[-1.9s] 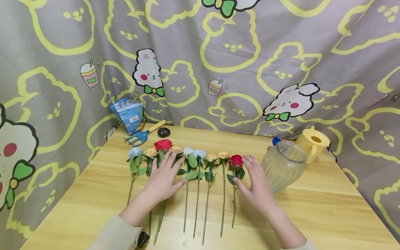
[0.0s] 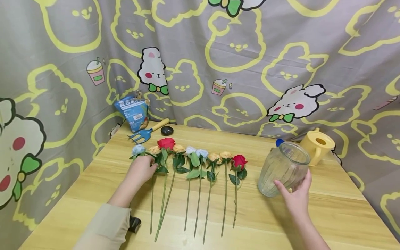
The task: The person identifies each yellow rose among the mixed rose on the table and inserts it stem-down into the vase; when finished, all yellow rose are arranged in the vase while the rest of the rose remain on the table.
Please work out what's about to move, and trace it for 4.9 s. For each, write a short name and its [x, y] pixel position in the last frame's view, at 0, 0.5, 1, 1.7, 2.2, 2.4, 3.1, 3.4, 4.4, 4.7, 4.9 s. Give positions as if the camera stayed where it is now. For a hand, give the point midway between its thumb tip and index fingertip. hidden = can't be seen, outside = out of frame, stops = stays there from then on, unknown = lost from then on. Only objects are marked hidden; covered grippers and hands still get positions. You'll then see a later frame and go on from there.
yellow rose: [154, 151] [154, 151] [154, 151] [166, 121] [204, 90] [224, 82] [312, 45] [324, 59] [296, 124] [292, 127] [291, 127]
left hand: [154, 166] [151, 164] [151, 164] [166, 135] [205, 108] [224, 100] [306, 73] [320, 84] [296, 139] [292, 141] [291, 141]

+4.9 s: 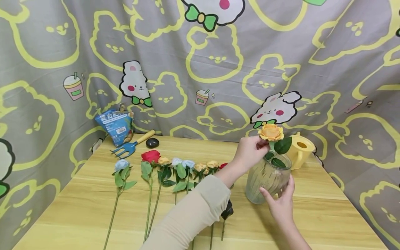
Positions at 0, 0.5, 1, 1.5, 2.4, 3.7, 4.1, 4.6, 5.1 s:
yellow rose: [164, 161] [164, 161] [164, 161] [164, 161] [163, 161] [176, 116] [223, 90] [276, 48] [271, 81]
left hand: [271, 146] [271, 145] [230, 138] [166, 156] [160, 173] [180, 132] [224, 111] [279, 73] [275, 100]

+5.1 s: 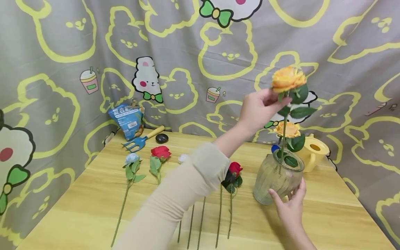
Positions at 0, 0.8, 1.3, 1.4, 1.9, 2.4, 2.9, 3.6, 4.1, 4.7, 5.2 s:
yellow rose: [288, 80] [273, 130] stops
yellow rose: [207, 165] [207, 165] [207, 165] [207, 165] [207, 165] [207, 165] [207, 165] [210, 165] [212, 165] [213, 164] [215, 144]
left hand: [292, 99] [276, 146] [278, 148] [280, 148] [274, 147] [214, 148] [204, 174] [211, 175] [210, 177] [212, 176] [213, 156]

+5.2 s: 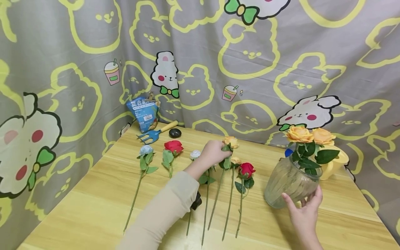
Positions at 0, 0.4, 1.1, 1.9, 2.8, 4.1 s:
yellow rose: [231, 143] [249, 112] [293, 67] [293, 111] [295, 131] [303, 136]
left hand: [228, 155] [248, 130] [299, 89] [298, 125] [296, 149] [251, 155]

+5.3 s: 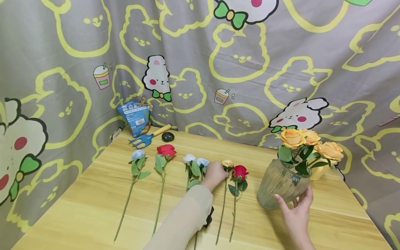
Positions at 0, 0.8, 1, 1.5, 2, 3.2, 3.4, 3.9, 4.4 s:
yellow rose: [227, 165] [239, 126] [246, 109] [296, 57] [306, 64] [287, 127] [287, 131] [284, 136] [283, 137]
left hand: [228, 177] [242, 142] [250, 127] [298, 87] [310, 90] [292, 144] [290, 148] [286, 153] [286, 154]

